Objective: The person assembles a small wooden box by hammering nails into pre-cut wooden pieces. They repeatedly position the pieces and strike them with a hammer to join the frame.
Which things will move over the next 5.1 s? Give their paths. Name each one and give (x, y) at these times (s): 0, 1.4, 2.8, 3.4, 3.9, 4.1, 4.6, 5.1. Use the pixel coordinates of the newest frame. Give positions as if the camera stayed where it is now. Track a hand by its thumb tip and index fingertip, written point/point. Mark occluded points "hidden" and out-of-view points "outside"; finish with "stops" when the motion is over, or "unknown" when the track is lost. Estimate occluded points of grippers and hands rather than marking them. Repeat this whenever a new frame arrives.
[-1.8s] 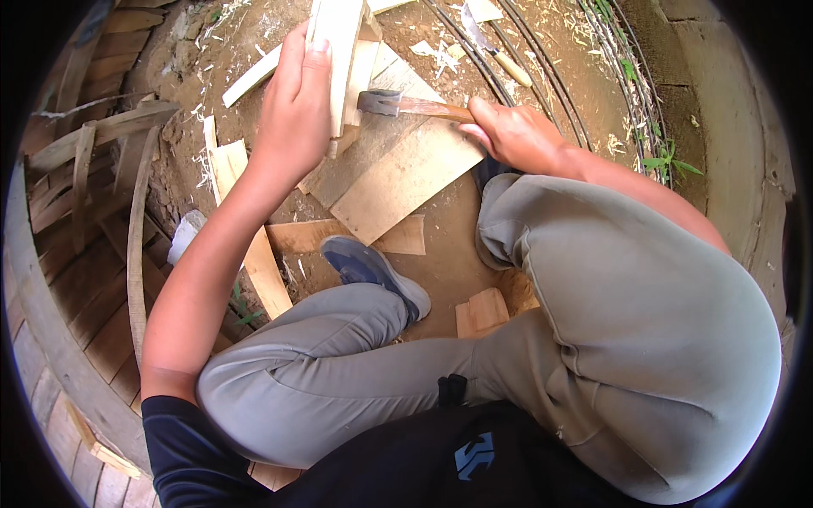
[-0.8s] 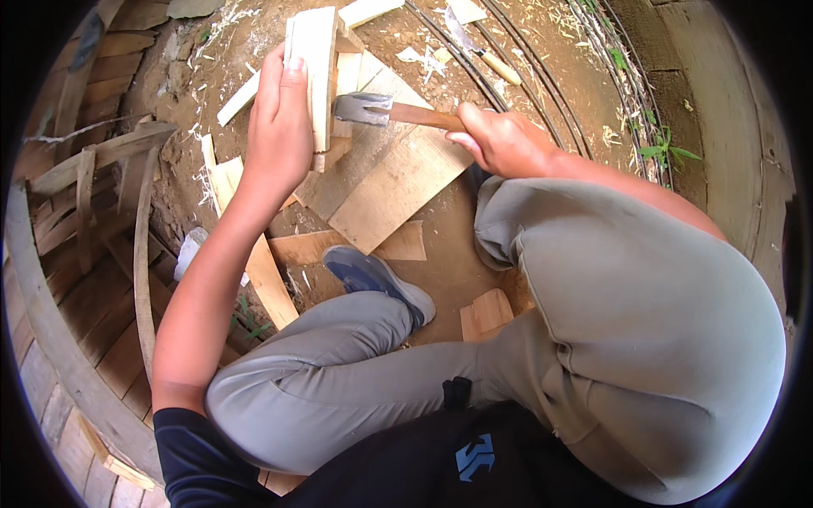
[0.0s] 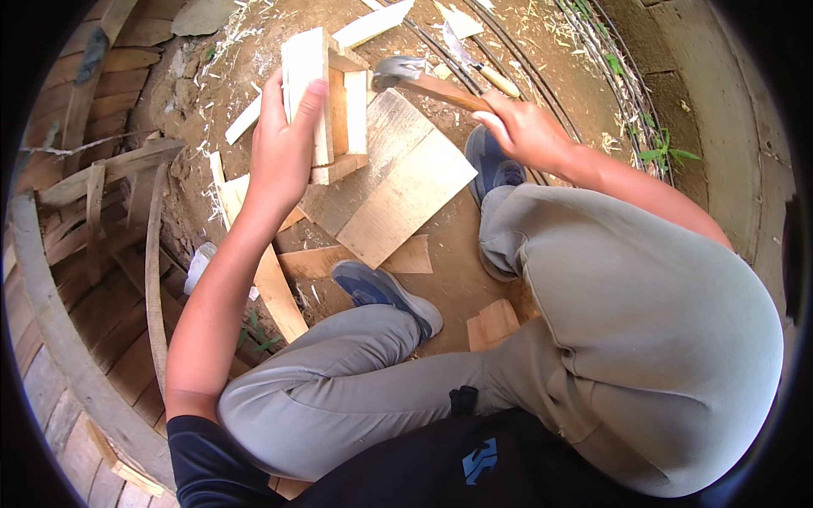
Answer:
small wooden box: (328, 104) (344, 124) (329, 142) (302, 127) (305, 117) (304, 115) (307, 150) (302, 152)
claw hammer with wooden handle: (447, 91) (472, 84) (471, 11) outside (441, 66) (454, 18) (518, 1) (482, 40)
left hand: (313, 84)/(299, 69) (309, 148)/(291, 117) (299, 157)/(272, 121) (291, 161)/(264, 130) (293, 157)/(263, 124) (286, 148)/(259, 118) (260, 141)/(256, 138) (272, 169)/(267, 163)
right hand: (476, 118)/(488, 111) (487, 119)/(502, 107) (502, 53)/(508, 54) (512, 45)/(517, 41) (500, 95)/(507, 83) (497, 58)/(510, 56) (535, 20)/(536, 56) (509, 65)/(522, 96)

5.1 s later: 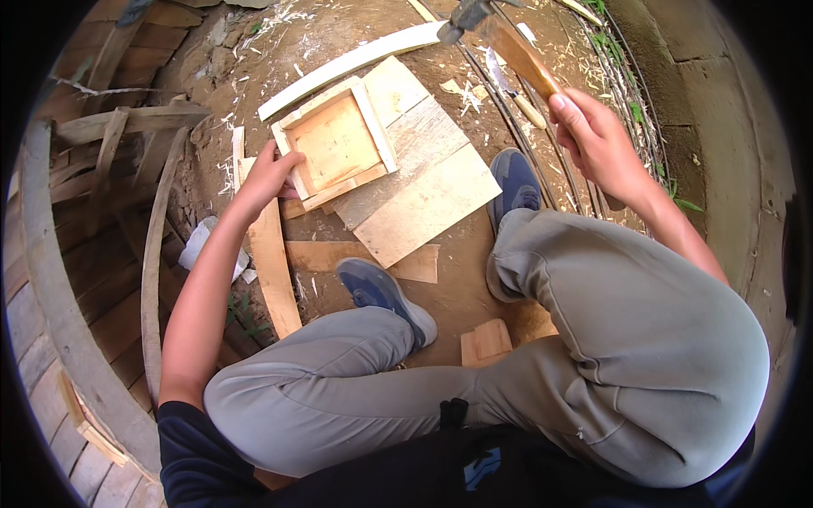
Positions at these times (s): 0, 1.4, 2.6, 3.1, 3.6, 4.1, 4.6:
small wooden box: (333, 142) (345, 120) (343, 88) (346, 93) (352, 90) (352, 76) (343, 66)
claw hammer with wooden handle: (533, 71) (534, 73) (511, 49) outside (484, 59) (559, 24) (574, 17)
left hand: (301, 152)/(295, 146) (299, 90)/(285, 88) (331, 124)/(312, 106) (337, 134)/(322, 118) (341, 131)/(325, 114) (341, 106)/(315, 37) (306, 96)/(285, 70)
right hand: (553, 98)/(558, 129) (556, 101)/(560, 126) (546, 89)/(555, 99) (553, 42)/(560, 45) (522, 85)/(544, 83) (572, 47)/(574, 83) (588, 40)/(581, 76)

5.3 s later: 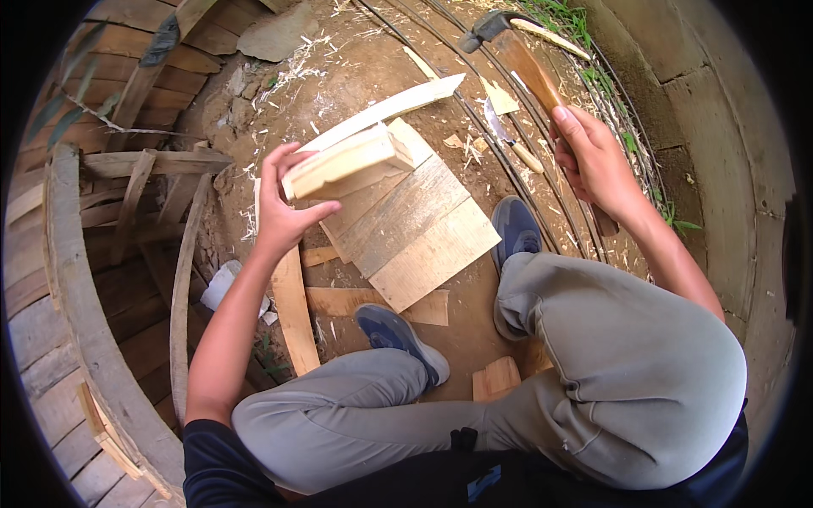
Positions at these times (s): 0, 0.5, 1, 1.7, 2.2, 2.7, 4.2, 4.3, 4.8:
small wooden box: (348, 166) (348, 162) (355, 148) (359, 147) (354, 149) (373, 166) (371, 180) (361, 153) (360, 145)
claw hammer with wooden handle: (544, 91) (483, 127) (465, 121) (515, 77) (556, 27) (530, 109) (521, 133) (524, 128) (499, 111)
left hand: (339, 204)/(299, 145) (338, 181)/(326, 144) (351, 166)/(328, 137) (356, 170)/(333, 143) (333, 147)/(324, 132) (317, 153)/(330, 153) (333, 159)/(329, 160) (324, 156)/(316, 145) (345, 190)/(323, 161)
right hand: (555, 110)/(555, 142) (516, 159)/(531, 164) (503, 153)/(522, 149) (512, 136)/(530, 132) (571, 59)/(567, 96) (544, 120)/(542, 150) (518, 165)/(528, 166) (520, 158)/(531, 161) (530, 142)/(541, 146)

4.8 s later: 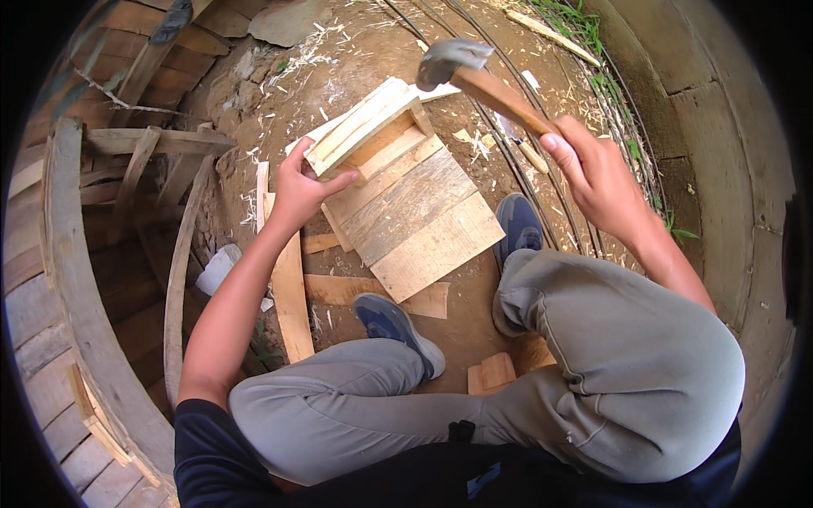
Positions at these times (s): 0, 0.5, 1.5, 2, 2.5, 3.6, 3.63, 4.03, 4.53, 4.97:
small wooden box: (371, 132) (375, 139) (369, 128) (395, 188) (394, 189) (370, 172) (369, 170) (378, 176) stops
claw hammer with wooden handle: (514, 107) (497, 99) (539, 57) (569, 96) (554, 111) (546, 120) (546, 120) (542, 130) (524, 146) (506, 228)
left hand: (353, 176)/(333, 146) (363, 184)/(339, 165) (353, 161)/(335, 137) (348, 181)/(340, 213) (372, 161)/(362, 142) (344, 142)/(338, 133) (341, 141)/(336, 135) (341, 174)/(324, 180) (349, 158)/(334, 176) (345, 158)/(332, 157)
right hand: (544, 138)/(552, 144) (540, 126)/(557, 127) (564, 103)/(565, 127) (581, 110)/(574, 143) (568, 128)/(563, 155) (561, 138)/(560, 165) (561, 138)/(560, 165) (557, 147)/(558, 174) (546, 168)/(553, 186) (531, 237)/(537, 226)

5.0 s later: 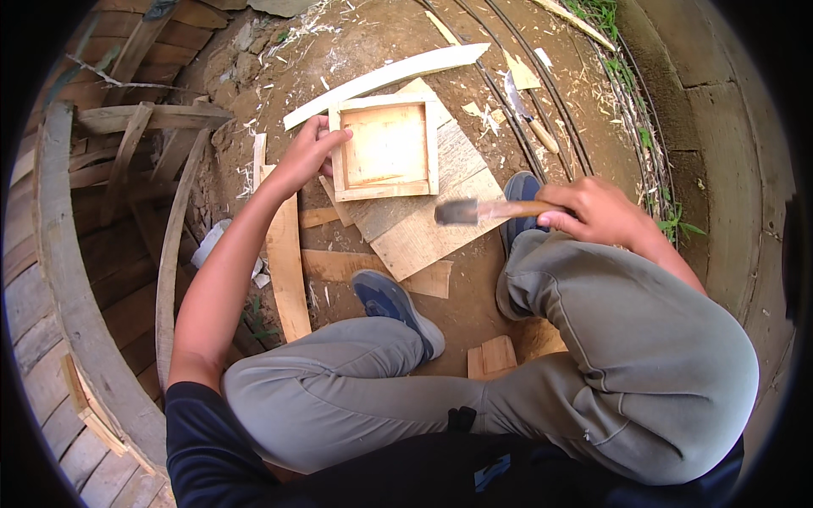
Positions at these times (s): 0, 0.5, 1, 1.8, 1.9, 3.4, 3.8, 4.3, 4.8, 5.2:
small wooden box: (384, 147) (388, 144) (374, 103) (85, 123) (99, 111) (361, 121) (371, 109) (386, 103) (387, 102) (394, 102)
claw hammer with wooden handle: (518, 208) (451, 229) (461, 216) (461, 216) (461, 216) (447, 233) (427, 292) (500, 502) (449, 308) outside
left hand: (349, 127)/(334, 127) (348, 115)/(342, 118) (311, 72)/(327, 89) (147, 143)/(232, 67) (157, 141)/(239, 71) (354, 139)/(334, 101) (376, 124)/(347, 90) (384, 116)/(361, 83) (381, 122)/(360, 84) (386, 123)/(366, 84)
right hand: (544, 220)/(550, 208) (482, 233)/(480, 212) (473, 121)/(455, 65) unknown

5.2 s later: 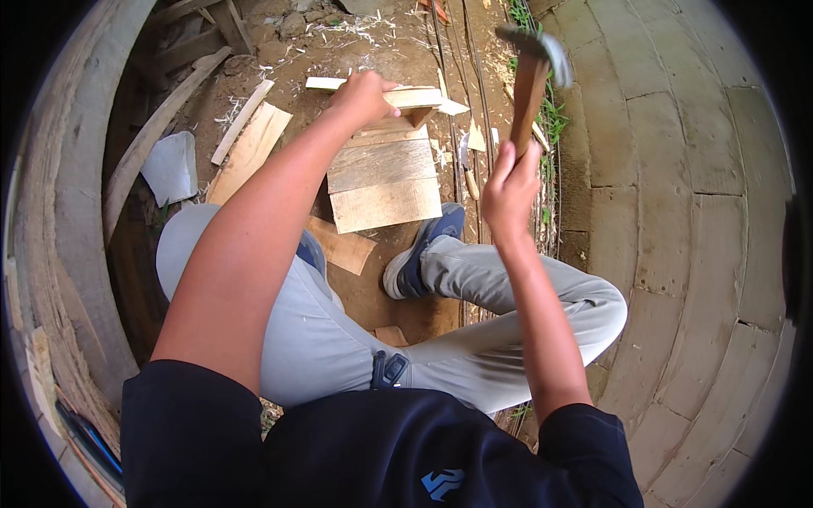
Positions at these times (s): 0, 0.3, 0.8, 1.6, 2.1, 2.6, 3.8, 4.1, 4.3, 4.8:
small wooden box: (406, 107) (402, 106) (403, 104) (443, 60) (458, 130) (459, 129) (391, 91) (405, 108) (411, 112) (408, 104)
claw hammer with wooden handle: (525, 112) (493, 110) (522, 128) (556, 243) (556, 243) (556, 243) (436, 184) (493, 178) (517, 174) (480, 131)
left hand: (396, 116)/(395, 88) (389, 119)/(391, 91) (389, 110)/(391, 85) (391, 23)/(398, 33) (429, 58)/(411, 96) (432, 57)/(427, 57) (391, 105)/(384, 73) (405, 118)/(399, 96) (414, 121)/(408, 99) (405, 108)/(400, 86)
right hand: (496, 147)/(502, 152) (489, 144)/(494, 155) (493, 159)/(501, 168) (477, 144)/(476, 134) (509, 143)/(508, 118) (503, 150)/(563, 101) (435, 214)/(452, 187) (473, 182)/(471, 194) (495, 180)/(488, 190) (473, 146)/(475, 167)

